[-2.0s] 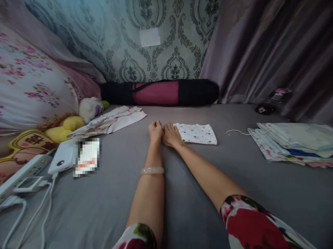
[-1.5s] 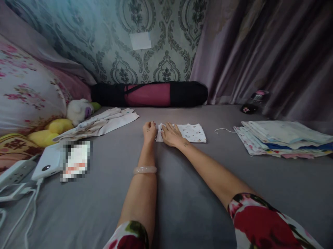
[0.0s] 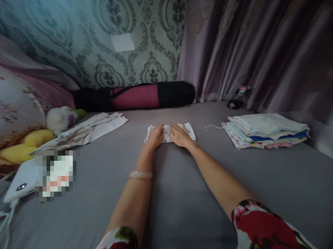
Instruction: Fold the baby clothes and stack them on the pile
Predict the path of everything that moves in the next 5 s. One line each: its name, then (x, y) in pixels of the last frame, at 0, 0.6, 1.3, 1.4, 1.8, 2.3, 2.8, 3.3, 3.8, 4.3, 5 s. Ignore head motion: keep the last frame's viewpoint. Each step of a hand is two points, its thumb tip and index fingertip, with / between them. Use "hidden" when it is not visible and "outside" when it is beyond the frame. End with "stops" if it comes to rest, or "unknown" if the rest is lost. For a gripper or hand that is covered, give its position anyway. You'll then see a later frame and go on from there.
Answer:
white baby garment with small dark prints: (170, 133) (170, 133) (170, 133) (169, 134) (169, 135) (170, 134) (170, 127) (172, 136) (171, 142) stops
left hand: (162, 130)/(166, 126) (167, 132)/(168, 129) (159, 129)/(160, 131) unknown
right hand: (171, 131)/(169, 125) (174, 132)/(173, 127) (179, 129)/(180, 127) (180, 129)/(180, 127) (176, 129)/(183, 126) (179, 130)/(183, 128) (186, 122)/(183, 118) (194, 136)/(187, 137) (196, 147)/(186, 148) (171, 142)/(169, 133) (173, 140)/(168, 132)

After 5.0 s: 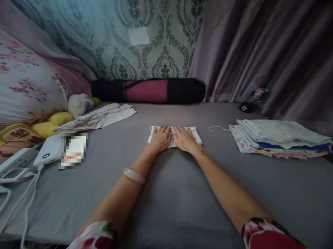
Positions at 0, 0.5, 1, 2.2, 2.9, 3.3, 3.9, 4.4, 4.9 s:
left hand: (172, 134)/(171, 128) (172, 135)/(172, 128) (171, 135)/(169, 128) (165, 132)/(162, 127) (157, 130)/(155, 127) (152, 131)/(152, 128) (149, 128)/(150, 127) (147, 127)/(149, 127) (144, 127)/(146, 126)
right hand: (175, 135)/(172, 128) (174, 136)/(173, 128) (179, 135)/(179, 128) (184, 132)/(187, 126) (184, 132)/(188, 126) (177, 134)/(180, 128) (164, 133)/(169, 126) (162, 133)/(165, 126) (158, 134)/(162, 127)

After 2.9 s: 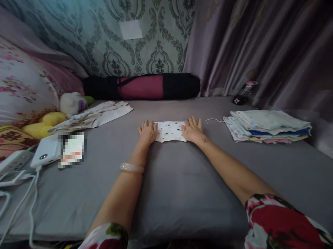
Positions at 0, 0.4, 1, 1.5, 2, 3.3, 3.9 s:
left hand: (156, 125)/(154, 123) (152, 126)/(151, 124) (148, 124)/(149, 123) (146, 123)/(147, 123) (143, 124)/(145, 122) (143, 123)/(146, 121) (149, 123)/(151, 122)
right hand: (182, 126)/(186, 120) (176, 128)/(178, 122) (164, 128)/(167, 121) (162, 128)/(163, 121) (158, 129)/(161, 123) (152, 126)/(154, 120) (157, 127)/(156, 123)

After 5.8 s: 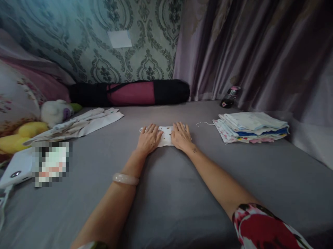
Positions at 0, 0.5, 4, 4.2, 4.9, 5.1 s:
white baby garment with small dark prints: (165, 136) (165, 136) (239, 123) stops
right hand: (172, 132)/(173, 124) (172, 133)/(173, 128) (274, 117)/(273, 120) (271, 112)/(270, 112) (249, 109)/(249, 111) (241, 112)/(245, 112)

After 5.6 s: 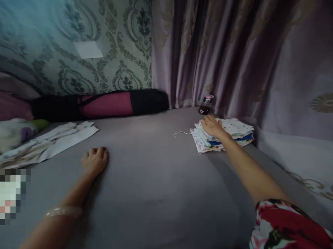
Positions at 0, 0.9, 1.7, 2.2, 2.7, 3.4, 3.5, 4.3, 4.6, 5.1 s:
pale pink long-sleeved baby shirt: (52, 142) (52, 142) (52, 142) (53, 135) (55, 128) (114, 137) (120, 139) (133, 141) (139, 145) (141, 146)
left hand: (107, 151)/(105, 149) (105, 151)/(105, 150) (25, 151)/(27, 149) unknown
right hand: (202, 121)/(204, 119) (169, 139)/(169, 132) (127, 161)/(130, 151) (129, 160)/(132, 151) (128, 161)/(131, 151) (135, 148)/(140, 136) (134, 147)/(140, 135) (153, 137)/(152, 130) (138, 136)/(134, 133) (135, 138)/(138, 139)

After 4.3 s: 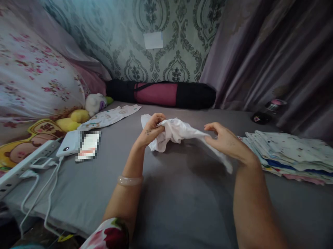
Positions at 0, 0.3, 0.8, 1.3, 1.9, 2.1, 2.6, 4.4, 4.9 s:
pale pink long-sleeved baby shirt: (174, 132) (180, 137) (182, 139) (182, 139) (188, 136) (188, 136) (186, 136) (181, 102) (181, 114)
left hand: (166, 128)/(167, 120) (173, 134)/(175, 129) (178, 137)/(180, 132) (182, 135)/(183, 139) (173, 134)/(172, 128) (171, 133)/(170, 130) (169, 128)/(167, 131) (148, 55)/(147, 61) (150, 68)/(149, 74)
right hand: (203, 135)/(203, 127) (190, 130)/(184, 126) (188, 131)/(188, 132) (186, 135)/(182, 130) (207, 128)/(205, 130) (206, 128)/(205, 130) (204, 129)/(204, 131) (239, 62)/(234, 71) (222, 76)/(219, 81)

